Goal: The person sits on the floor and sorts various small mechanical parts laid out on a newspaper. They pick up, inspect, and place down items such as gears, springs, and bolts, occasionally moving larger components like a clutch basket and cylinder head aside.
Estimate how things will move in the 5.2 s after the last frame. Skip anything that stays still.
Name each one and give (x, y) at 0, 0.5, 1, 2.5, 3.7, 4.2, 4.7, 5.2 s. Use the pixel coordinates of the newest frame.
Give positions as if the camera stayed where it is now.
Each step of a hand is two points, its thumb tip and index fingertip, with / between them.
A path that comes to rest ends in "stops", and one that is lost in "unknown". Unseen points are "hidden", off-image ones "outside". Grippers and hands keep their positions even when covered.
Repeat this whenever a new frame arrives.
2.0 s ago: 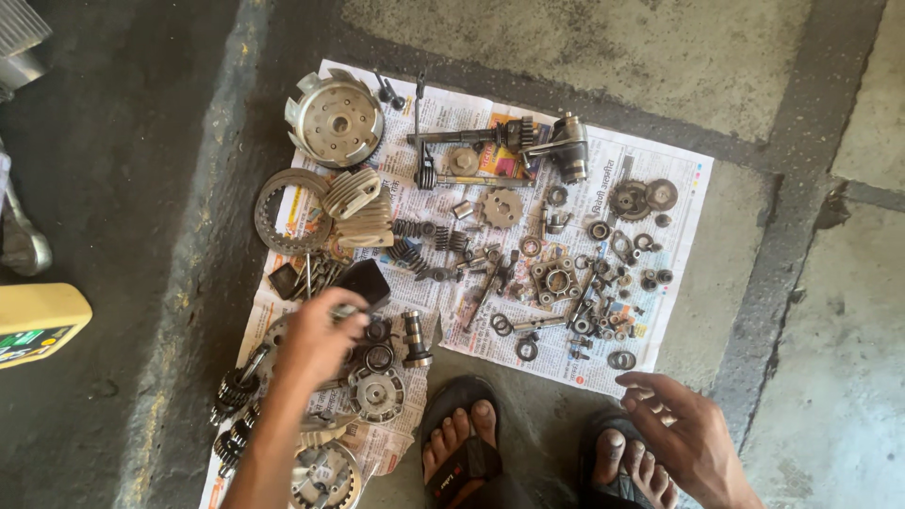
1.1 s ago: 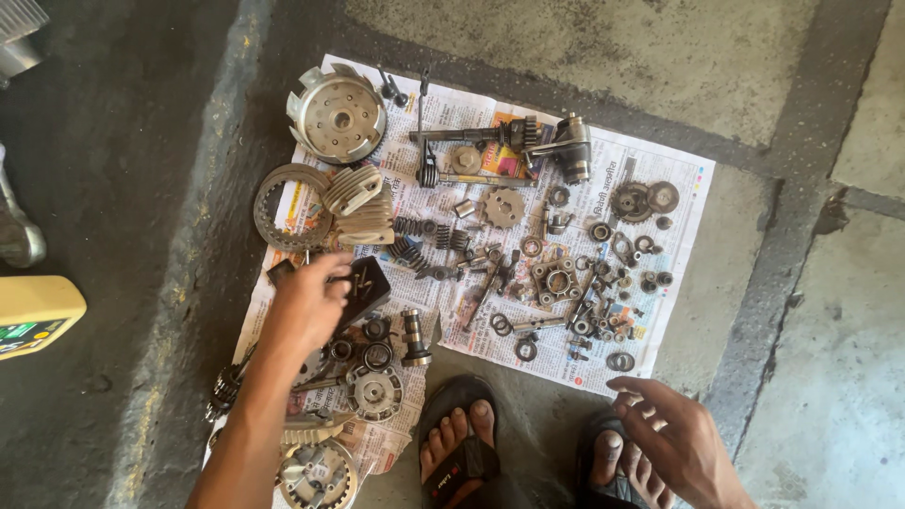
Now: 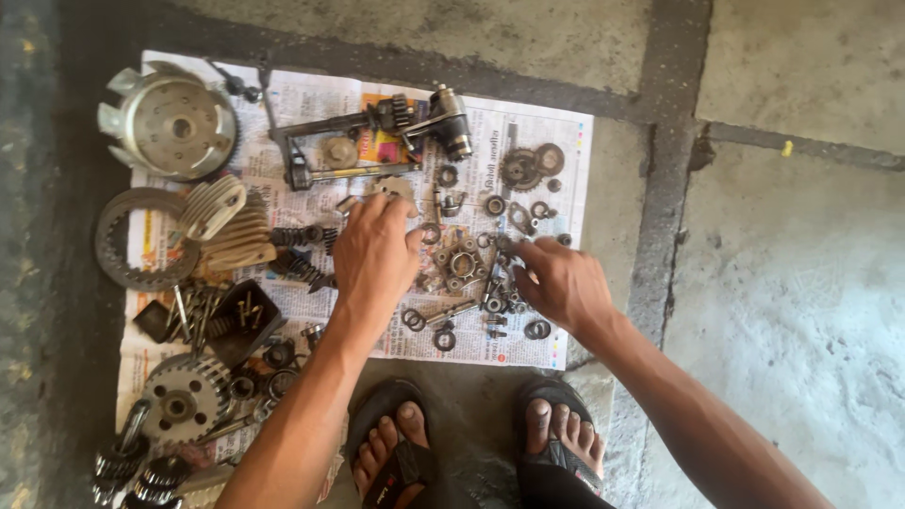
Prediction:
small dark nut: hidden hidden hidden hidden (522, 294) (518, 333) (526, 278) hidden
left hand: (418, 234)/(407, 212) (450, 221)/(445, 191) (407, 262)/(407, 221) (443, 309)/(435, 293) (470, 326)/(460, 311) (511, 349)/(506, 328) (437, 326)/(427, 305) (429, 327)/(422, 311)
right hand: (521, 267)/(513, 255) (503, 249)/(499, 238) (559, 316)/(553, 294) (532, 330)/(520, 311) (534, 299)/(530, 294) (526, 344)/(517, 338) (545, 298)/(540, 283) (503, 342)/(506, 333)

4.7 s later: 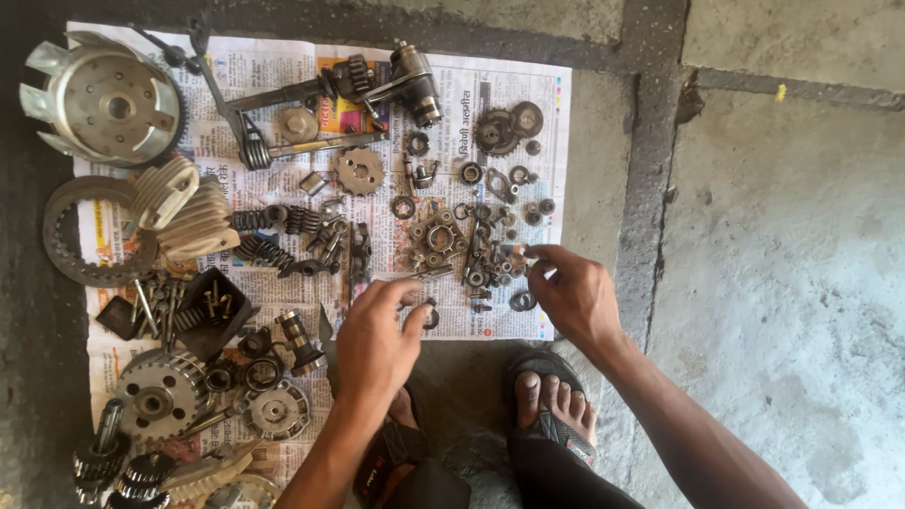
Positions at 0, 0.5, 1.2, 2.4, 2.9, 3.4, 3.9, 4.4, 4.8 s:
short steel screw: hidden hidden hidden hidden hidden (357, 203) (424, 280) (437, 298) (448, 298)
left hand: (427, 306)/(416, 284) (419, 306)/(410, 290) (371, 281)/(361, 260) (328, 205)/(323, 198) (340, 217)/(338, 209) (337, 273)/(339, 258) (408, 302)/(407, 286) (426, 306)/(424, 289) (359, 258)/(361, 255)
right hand: (539, 271)/(534, 255) (497, 317)/(500, 308) (501, 346)/(499, 327) (504, 353)/(502, 334) (434, 255)/(433, 248) (362, 201)/(370, 196) (434, 285)/(430, 286) (445, 302)/(442, 304) (461, 305)/(456, 301)

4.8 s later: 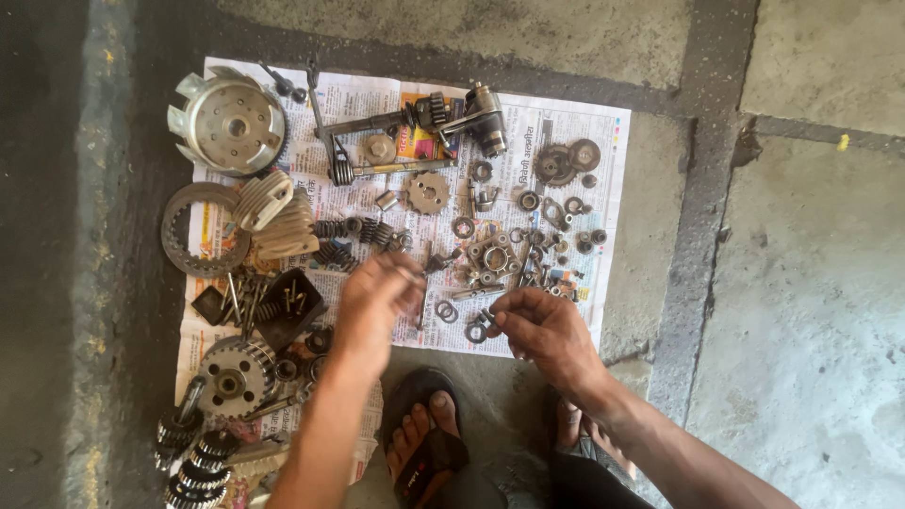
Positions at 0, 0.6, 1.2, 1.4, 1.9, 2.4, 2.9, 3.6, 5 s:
short steel screw: (488, 314) (510, 325) (534, 323) (532, 322) (530, 313) (530, 308) (529, 307) (512, 307) hidden
left hand: (410, 270)/(413, 267) (373, 244)/(380, 232) (379, 241)/(381, 226) (462, 276)/(461, 269) (522, 313)/(519, 305) (525, 313)/(521, 307) (523, 309)/(520, 302) (496, 306)/(495, 293) (314, 311)/(304, 288)
right hand: (500, 321)/(495, 318) (516, 334)/(510, 324) (542, 313)/(536, 313) (540, 313)/(538, 313) (537, 311)/(534, 314) (539, 305)/(534, 306) (537, 306)/(533, 307) (523, 313)/(522, 309) (572, 314)/(567, 297)

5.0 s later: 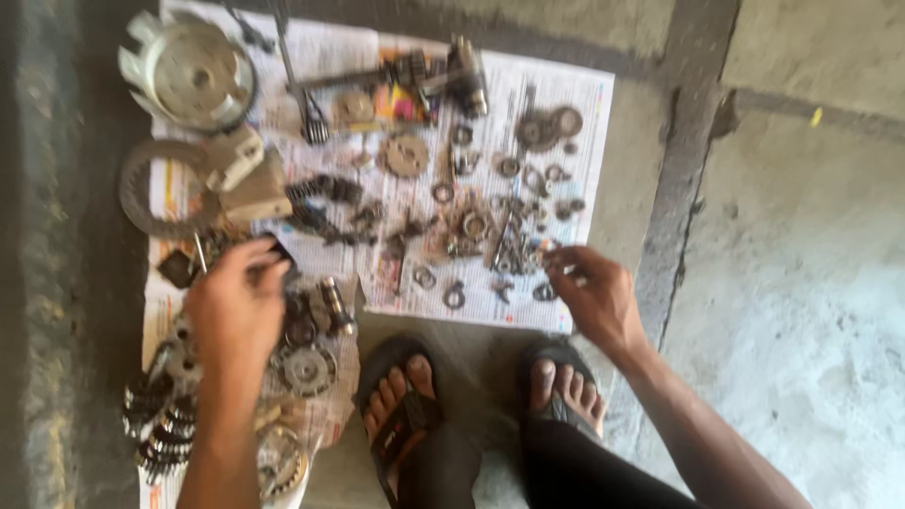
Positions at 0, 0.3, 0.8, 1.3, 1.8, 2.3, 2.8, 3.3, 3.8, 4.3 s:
left hand: (284, 271)/(272, 247) (441, 265)/(439, 250) (456, 256)/(455, 250) (499, 245)/(503, 235) (507, 201)/(511, 187) (459, 226)/(463, 217) (467, 246)/(462, 240) (482, 192)/(469, 180) (495, 245)/(512, 258) (521, 274)/(521, 249)
right hand: (555, 273)/(550, 256) (537, 284)/(523, 267) (528, 283)/(519, 263) (539, 241)/(541, 233) (567, 214)/(566, 193) (595, 216)/(591, 201) (569, 165)/(565, 155) (516, 176)/(530, 182) (533, 259)/(530, 246) (553, 237)/(549, 216)

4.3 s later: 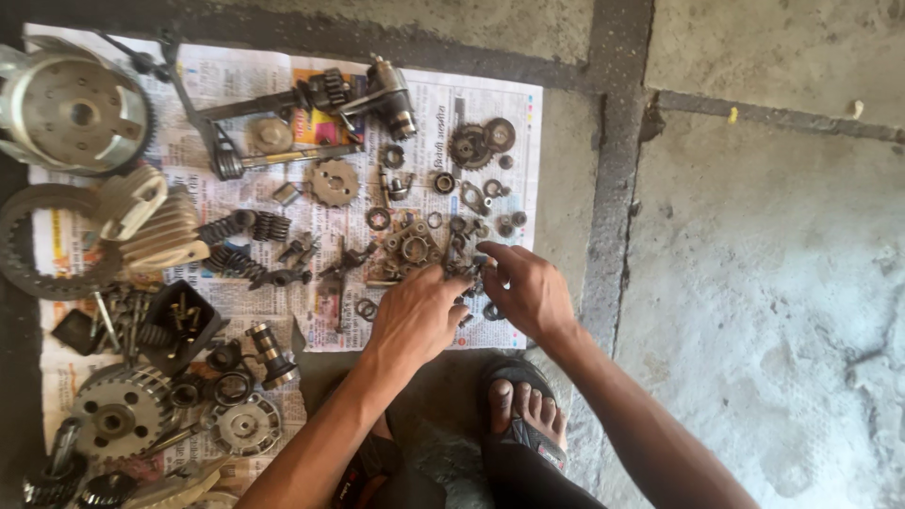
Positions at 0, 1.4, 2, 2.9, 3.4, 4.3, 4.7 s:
left hand: (462, 305)/(459, 279) (446, 308)/(467, 319) (352, 298)/(355, 293) (370, 301)/(363, 292) (376, 293)/(369, 279) (346, 252)/(344, 244) (318, 277)/(306, 265)
right hand: (489, 266)/(483, 244) (470, 338)/(468, 331) (504, 304)/(496, 297) (469, 340)/(458, 322) (475, 339)/(465, 323) (486, 334)/(473, 316) (484, 330)/(472, 314)

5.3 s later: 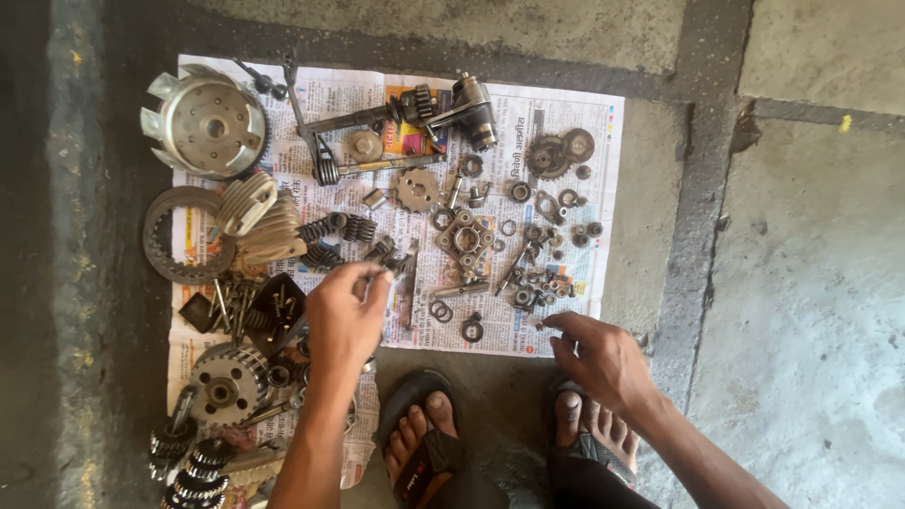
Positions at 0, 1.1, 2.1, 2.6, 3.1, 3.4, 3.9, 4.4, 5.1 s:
left hand: (385, 277)/(381, 274) (440, 285)/(436, 273) (499, 314)/(506, 308) (514, 301)/(519, 285) (481, 279)/(476, 250) (487, 273)/(479, 239) (461, 263)/(445, 235) (450, 212)/(442, 193) (432, 208)/(423, 198)
right hand: (560, 340)/(546, 322) (555, 339)/(545, 318) (558, 356)/(557, 318) (553, 359)/(544, 314) (549, 316)/(552, 263) (538, 320)/(543, 268) (537, 323)/(542, 275) (543, 332)/(542, 281) (545, 339)/(540, 289)

